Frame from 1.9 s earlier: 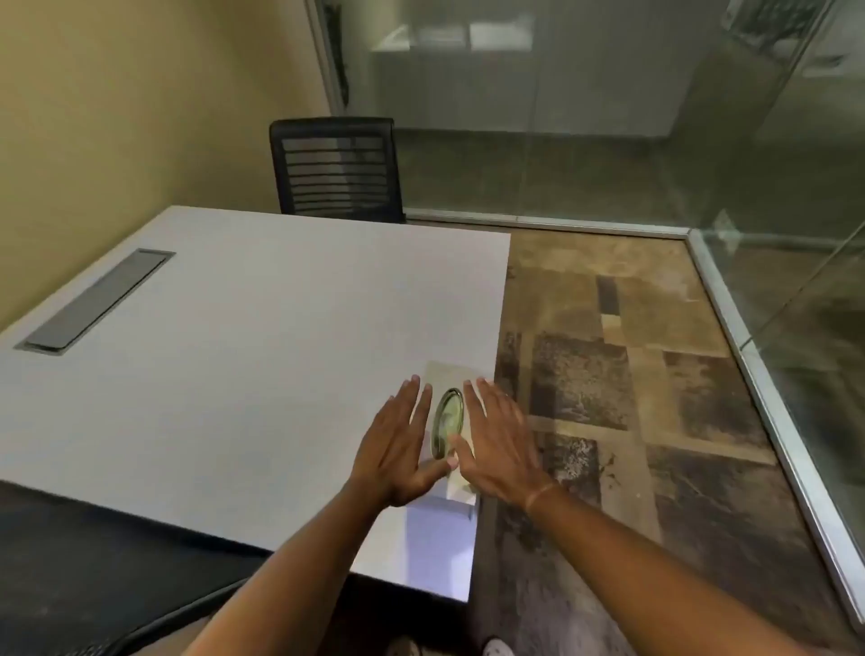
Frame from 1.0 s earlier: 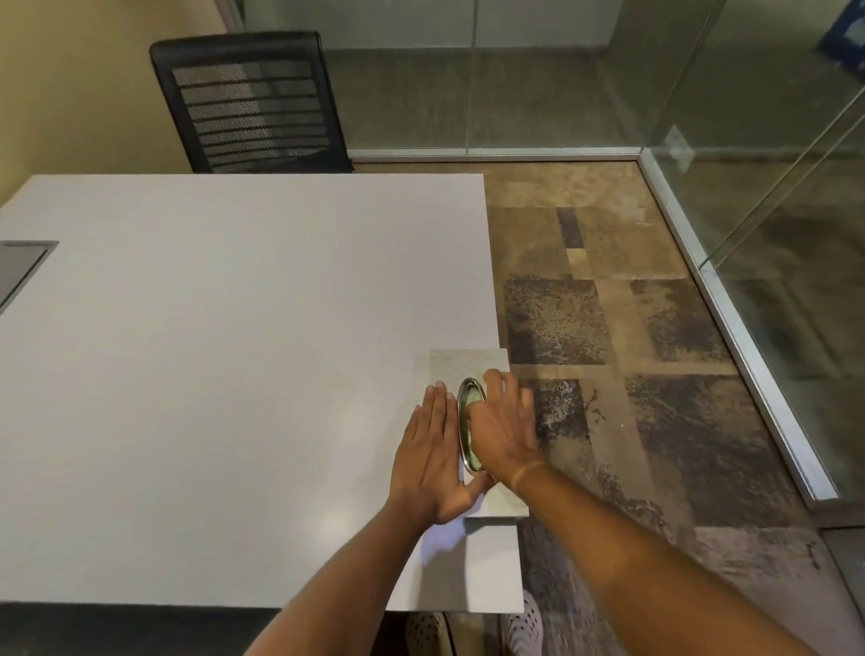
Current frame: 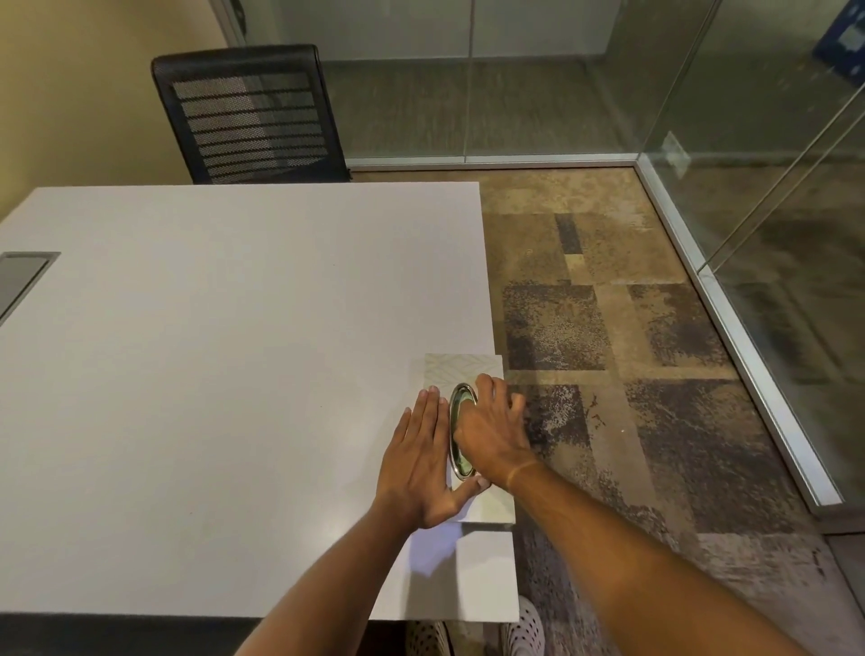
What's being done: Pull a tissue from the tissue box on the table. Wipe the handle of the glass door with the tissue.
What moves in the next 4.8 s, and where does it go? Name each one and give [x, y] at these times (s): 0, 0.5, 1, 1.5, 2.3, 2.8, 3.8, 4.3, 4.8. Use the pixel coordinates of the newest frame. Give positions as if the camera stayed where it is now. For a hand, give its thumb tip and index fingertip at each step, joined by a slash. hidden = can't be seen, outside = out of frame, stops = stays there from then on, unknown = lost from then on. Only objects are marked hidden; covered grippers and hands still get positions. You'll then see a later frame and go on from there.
white tissue: hidden hidden [473, 405] [482, 365] [510, 293] [518, 299] [521, 313] [527, 327] [554, 327]
left hand: [486, 473]/[445, 397] [489, 475]/[446, 398] [490, 476]/[447, 399] [492, 472]/[445, 397] [489, 268]/[492, 287] [465, 258]/[474, 264] [484, 267]/[482, 272] [474, 272]/[480, 278] [502, 265]/[503, 274]
right hand: [466, 415]/[463, 416] [463, 409]/[465, 410] [480, 397]/[478, 404] [508, 336]/[498, 353] [516, 250]/[513, 248] [558, 264]/[544, 295] [549, 276]/[552, 287] [521, 314]/[531, 326] [533, 329]/[532, 315]

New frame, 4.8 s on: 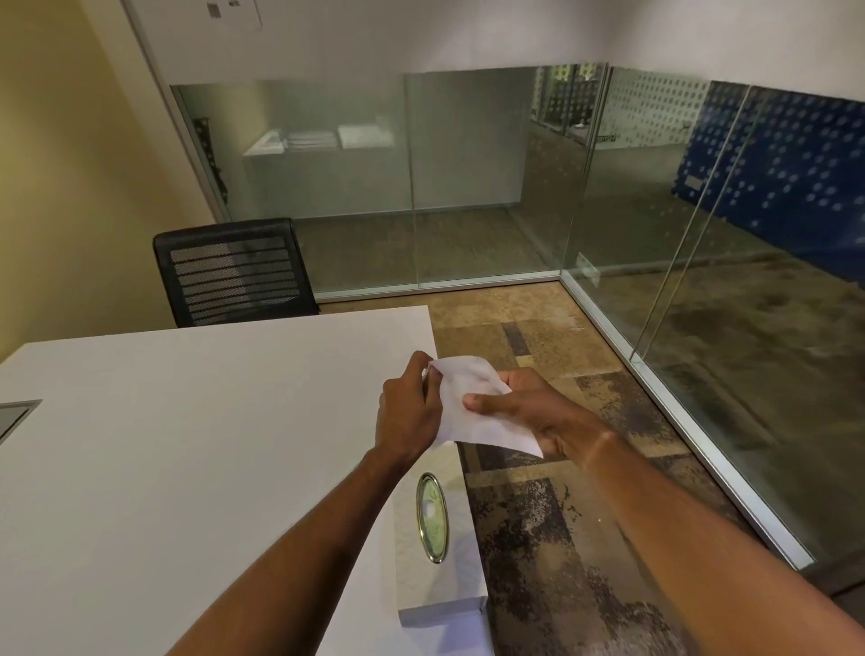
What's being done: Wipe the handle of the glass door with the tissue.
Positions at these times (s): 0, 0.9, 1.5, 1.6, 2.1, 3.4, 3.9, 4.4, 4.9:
white tissue: [477, 404] [765, 419] outside outside outside outside outside outside outside
left hand: [435, 365]/[438, 371] [706, 413]/[680, 327] outside outside outside outside outside outside outside
right hand: [458, 406]/[462, 399] [783, 407]/[768, 386] outside outside outside outside outside outside outside

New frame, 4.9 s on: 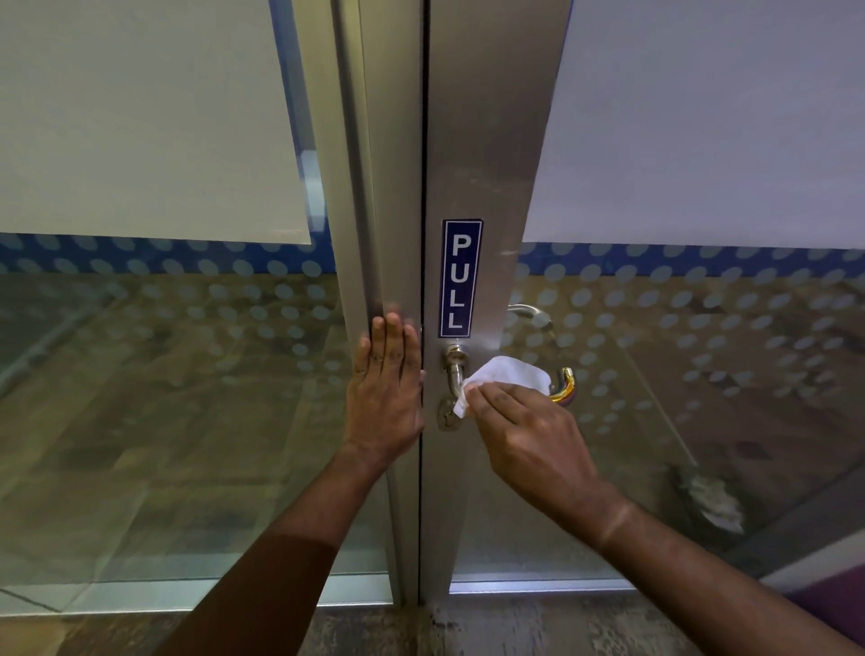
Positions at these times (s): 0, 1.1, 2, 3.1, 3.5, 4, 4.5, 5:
white tissue: [504, 379] [568, 391] [506, 362] [467, 361] [441, 363] [434, 359] [440, 354] [459, 360]
right hand: [493, 410]/[476, 384] [590, 400]/[564, 365] [533, 369]/[513, 346] [476, 369]/[461, 349] [450, 381]/[445, 358] [439, 369]/[435, 345] [454, 369]/[453, 365] [458, 357]/[469, 363]

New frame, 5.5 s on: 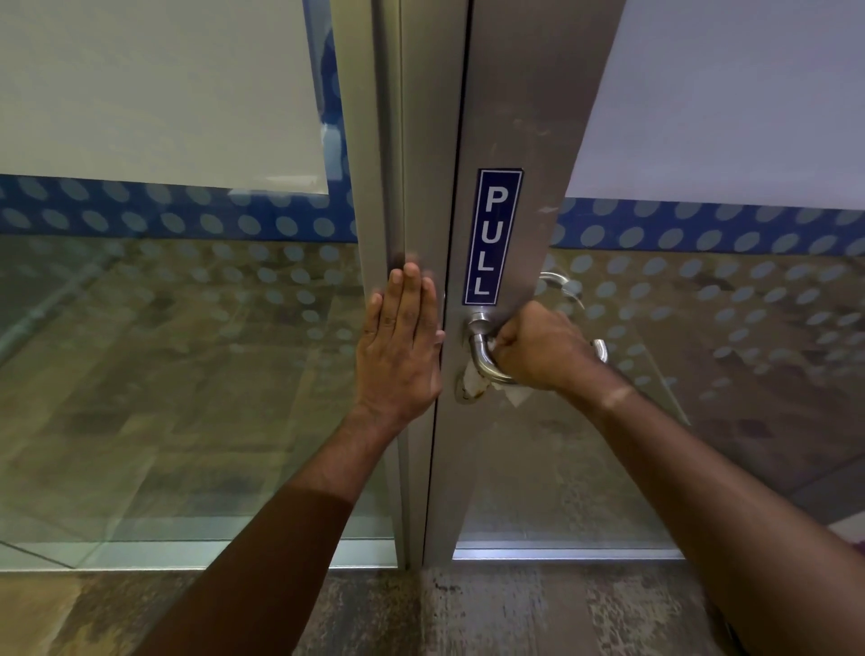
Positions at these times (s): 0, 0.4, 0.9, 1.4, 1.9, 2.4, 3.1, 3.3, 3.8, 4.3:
white tissue: [487, 380] [532, 343] [467, 331] [465, 351] [463, 370] [488, 409] [494, 349] [452, 354] [481, 363] [595, 378]
right hand: [497, 346]/[500, 363] [550, 330]/[521, 328] [472, 334]/[471, 329] [458, 373]/[461, 346] [465, 392]/[477, 402] [481, 403]/[480, 395] [477, 361]/[490, 342] [454, 360]/[460, 356] [480, 383]/[494, 359] [594, 379]/[599, 363]

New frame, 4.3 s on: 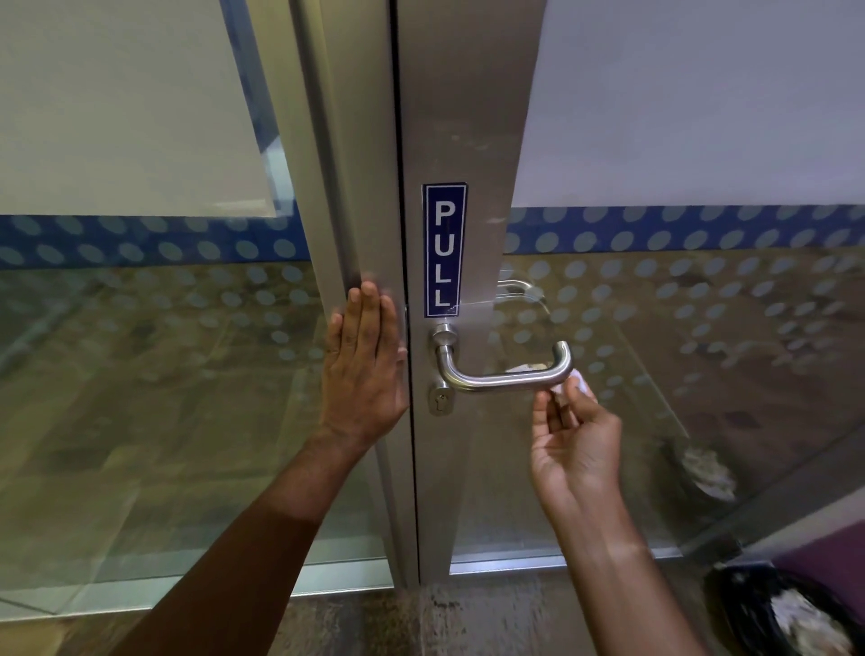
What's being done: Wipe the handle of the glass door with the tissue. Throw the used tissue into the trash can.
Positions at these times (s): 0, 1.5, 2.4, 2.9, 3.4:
white tissue: [560, 380] [744, 399] outside outside outside
left hand: [396, 341]/[380, 291] [636, 419]/[628, 320] outside outside outside
right hand: [559, 381]/[562, 365] [729, 396]/[746, 362] outside outside outside

